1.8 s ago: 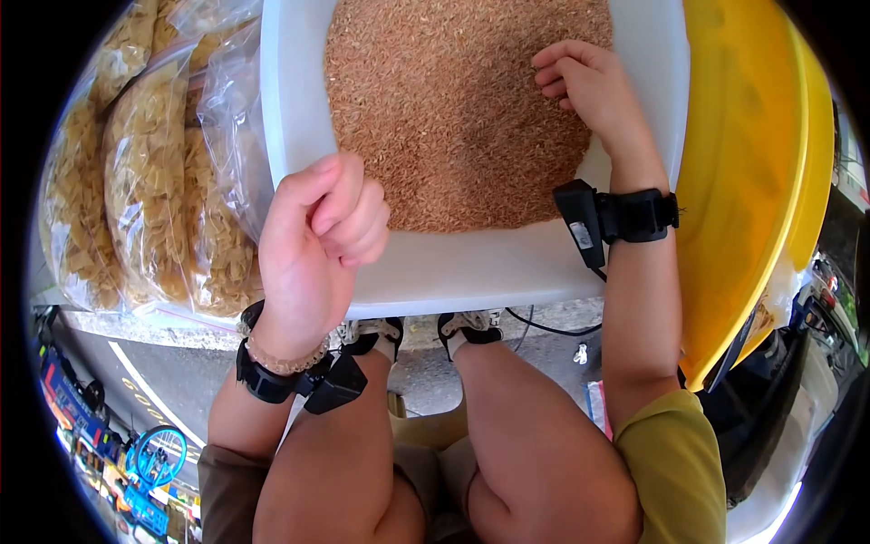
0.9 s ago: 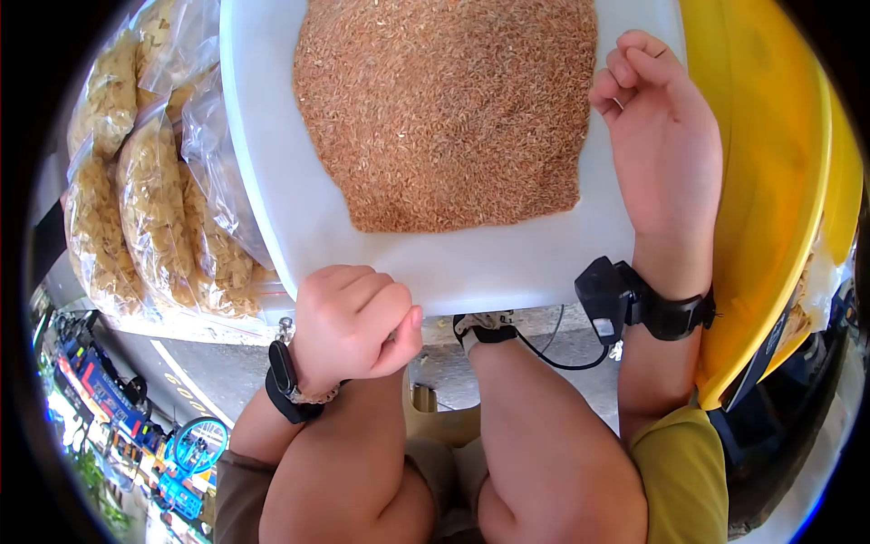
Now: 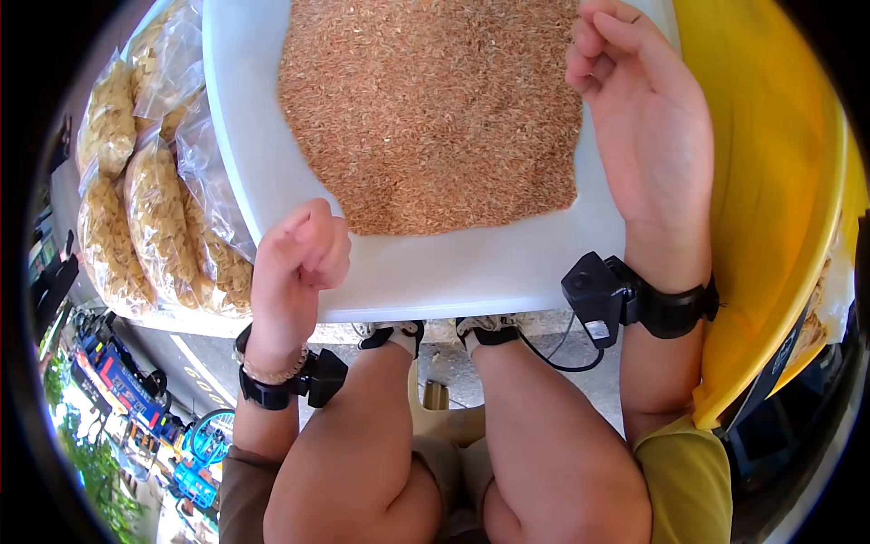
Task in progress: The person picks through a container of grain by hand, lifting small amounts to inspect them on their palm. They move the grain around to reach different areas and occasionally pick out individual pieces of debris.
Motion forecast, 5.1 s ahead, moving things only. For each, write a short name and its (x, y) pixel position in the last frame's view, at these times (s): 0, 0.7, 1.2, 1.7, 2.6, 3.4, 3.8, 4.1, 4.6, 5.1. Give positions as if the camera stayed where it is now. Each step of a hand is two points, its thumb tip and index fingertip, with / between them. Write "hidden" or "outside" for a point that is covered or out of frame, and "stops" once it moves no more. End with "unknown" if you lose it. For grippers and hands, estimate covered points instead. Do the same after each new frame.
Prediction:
left hand: (314, 224)/(306, 263) (226, 207)/(244, 253) (223, 217)/(240, 271) (327, 266)/(313, 304) (391, 290)/(358, 299) (390, 284)/(360, 293) (383, 264)/(365, 289) (372, 254)/(361, 282) (369, 261)/(359, 288) (304, 240)/(324, 287)
right hand: (620, 17)/(597, 9) (615, 23)/(576, 14) (540, 47)/(527, 50) (485, 61)/(483, 59) (386, 130)/(376, 129) (461, 10)/(469, 11) (509, 14)/(520, 22) (487, 34)/(500, 41) (414, 167)/(408, 153) (462, 49)/(458, 55)

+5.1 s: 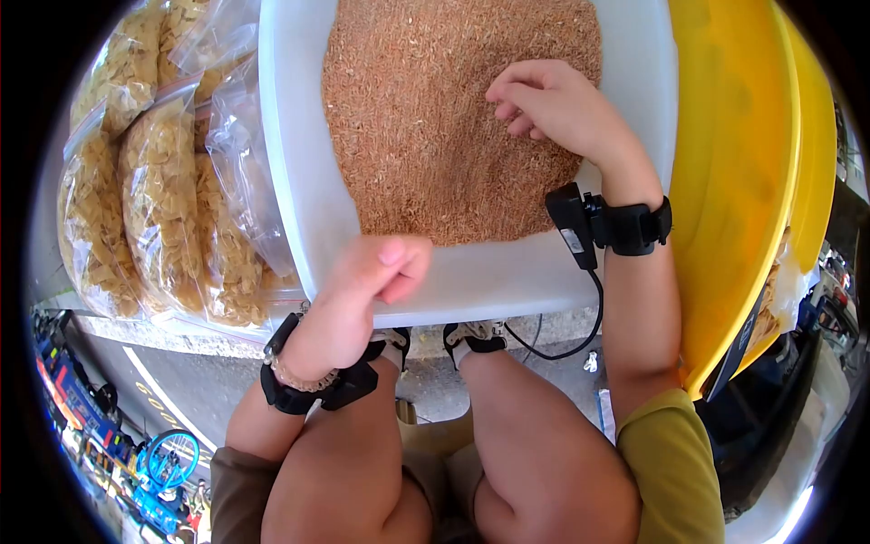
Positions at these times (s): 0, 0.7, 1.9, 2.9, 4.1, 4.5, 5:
left hand: (395, 232)/(381, 286) (274, 247)/(304, 293) (286, 228)/(308, 279) (292, 221)/(310, 276) (297, 217)/(313, 275) (313, 203)/(324, 263) (318, 198)/(327, 259)
right hand: (508, 83)/(497, 86) (468, 186)/(471, 194) (452, 217)/(444, 226) (469, 94)/(454, 106) (532, 29)/(511, 44) (501, 125)/(487, 112) (492, 123)/(480, 117)

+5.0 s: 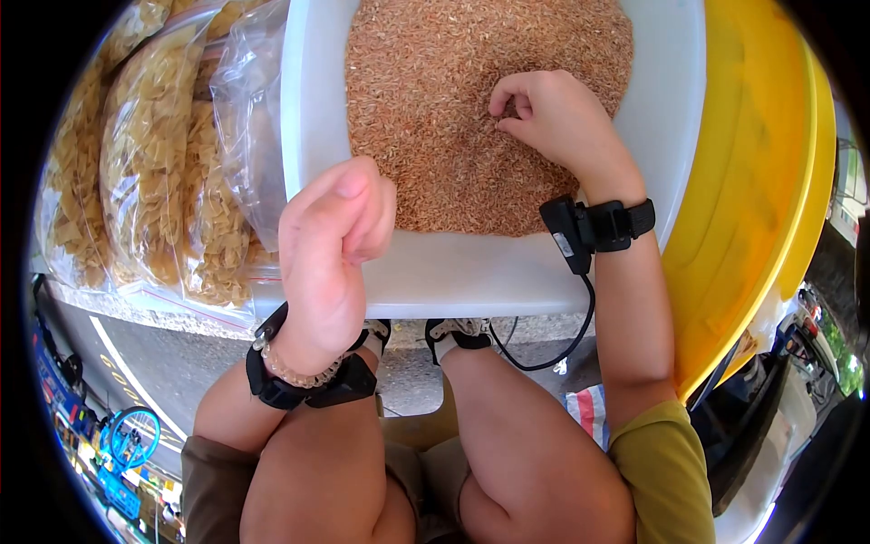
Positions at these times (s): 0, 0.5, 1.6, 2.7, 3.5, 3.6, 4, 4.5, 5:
right hand: (516, 115)/(504, 107) (521, 111)/(511, 106) (567, 30)/(521, 43) (643, 28)/(634, 16) (602, 38)/(596, 35) (597, 44)/(594, 40) (590, 46)/(591, 41) (583, 48)/(587, 41) (572, 51)/(591, 24)

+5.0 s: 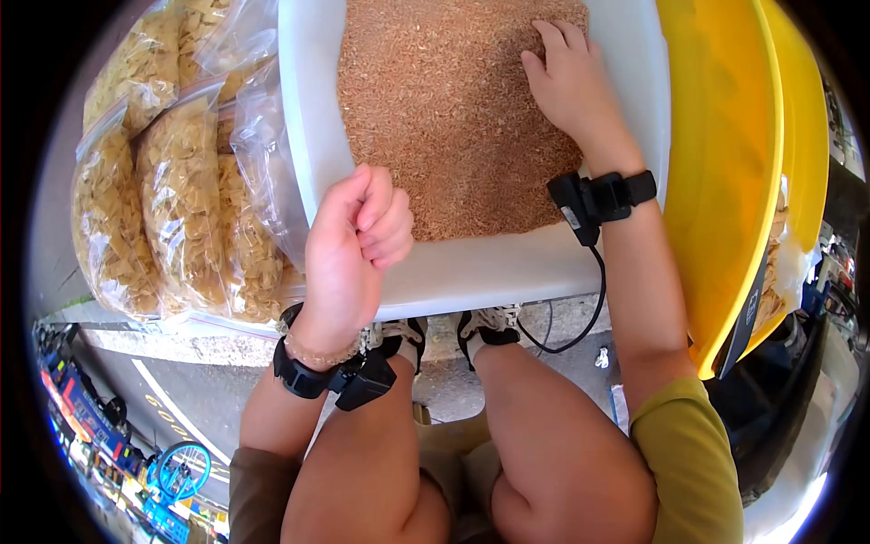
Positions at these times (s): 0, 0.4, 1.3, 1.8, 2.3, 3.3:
reddish-brown rice grain: (459, 109) (471, 95) (452, 101) (462, 94) (473, 82) (450, 97)
left hand: (362, 161)/(357, 221) (359, 160)/(356, 221) (432, 338)/(398, 336) (412, 327)/(389, 327) (341, 183)/(352, 243) unknown
right hand: (532, 50)/(544, 20) (524, 33)/(501, 35) (543, 21)/outside (521, 37)/(523, 31) (559, 8)/outside (464, 78)/(446, 90)

